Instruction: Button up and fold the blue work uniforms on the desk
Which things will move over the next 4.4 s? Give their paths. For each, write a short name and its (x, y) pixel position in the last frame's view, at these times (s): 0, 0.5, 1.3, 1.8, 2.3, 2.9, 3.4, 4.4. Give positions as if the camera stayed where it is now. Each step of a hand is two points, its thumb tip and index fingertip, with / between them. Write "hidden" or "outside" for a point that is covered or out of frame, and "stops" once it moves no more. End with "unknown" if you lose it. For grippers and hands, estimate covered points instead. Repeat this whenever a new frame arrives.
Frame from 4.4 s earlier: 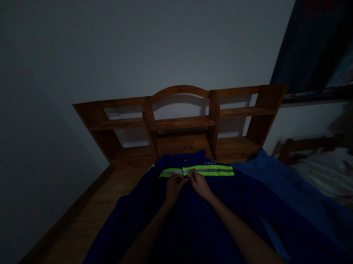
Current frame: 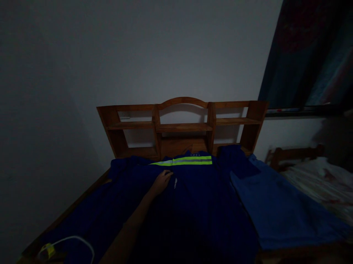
left hand: (171, 176)/(175, 173) (170, 179)/(174, 172) (179, 190)/(180, 183) (178, 189)/(178, 184) (177, 186)/(177, 185) (172, 188)/(172, 188) (172, 188)/(170, 189) (177, 181)/(179, 182)

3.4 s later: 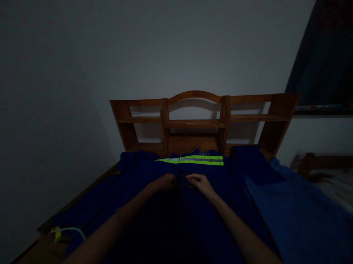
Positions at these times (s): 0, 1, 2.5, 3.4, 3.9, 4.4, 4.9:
left hand: (176, 187)/(175, 188) (182, 179)/(184, 181) (183, 179)/(182, 185) (182, 178)/(183, 182) (183, 179)/(183, 181) stops

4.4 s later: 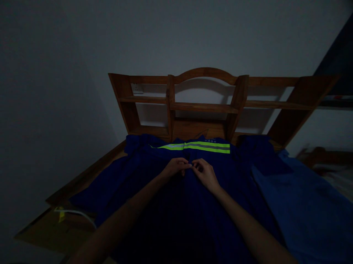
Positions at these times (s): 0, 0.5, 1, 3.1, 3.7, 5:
blue work jacket with reflective stripes: (187, 188) (187, 188) (187, 188) (184, 202) (185, 197) (184, 200)
left hand: (192, 166)/(189, 165) (191, 165)/(189, 164) (192, 164)/(189, 166) outside (181, 206)/(184, 203) (180, 209)/(181, 206)
right hand: (194, 167)/(192, 164) (194, 165)/(191, 164) (194, 166)/(191, 167) (212, 235)/(203, 223) (196, 215)/(185, 214) (197, 215)/(187, 209)

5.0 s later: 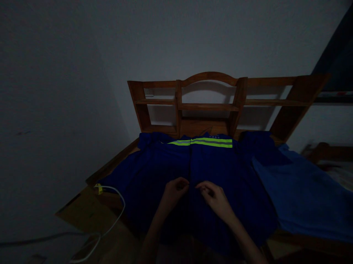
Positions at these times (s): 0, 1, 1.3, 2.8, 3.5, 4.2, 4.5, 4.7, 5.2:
left hand: (189, 187)/(190, 185) (193, 190)/(196, 187) (193, 188)/(195, 186) (195, 187)/(195, 188) (193, 186)/(194, 187) (192, 185)/(192, 187) (191, 184)/(191, 187) (190, 184)/(191, 185) (196, 191)/(194, 184)
right hand: (202, 190)/(195, 186) (200, 186)/(199, 186) (200, 187)/(200, 187) (197, 189)/(199, 190) (197, 191)/(194, 191) (197, 186)/(198, 192) (196, 183)/(197, 188) (196, 181)/(196, 187) (198, 181)/(198, 188)

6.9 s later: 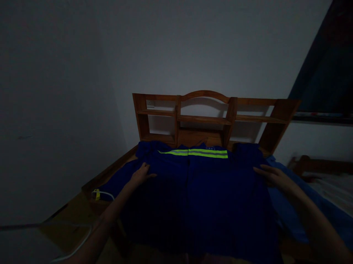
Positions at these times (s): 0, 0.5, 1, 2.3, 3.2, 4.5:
blue work jacket with reflective stripes: (190, 189) (189, 183) (194, 174) (195, 171) (194, 173) (199, 173)
left hand: (155, 175)/(152, 168) (152, 168)/(153, 169) (163, 151)/(162, 150) (194, 176)/(193, 175) (192, 173)/(191, 174) (199, 166)/(198, 167)

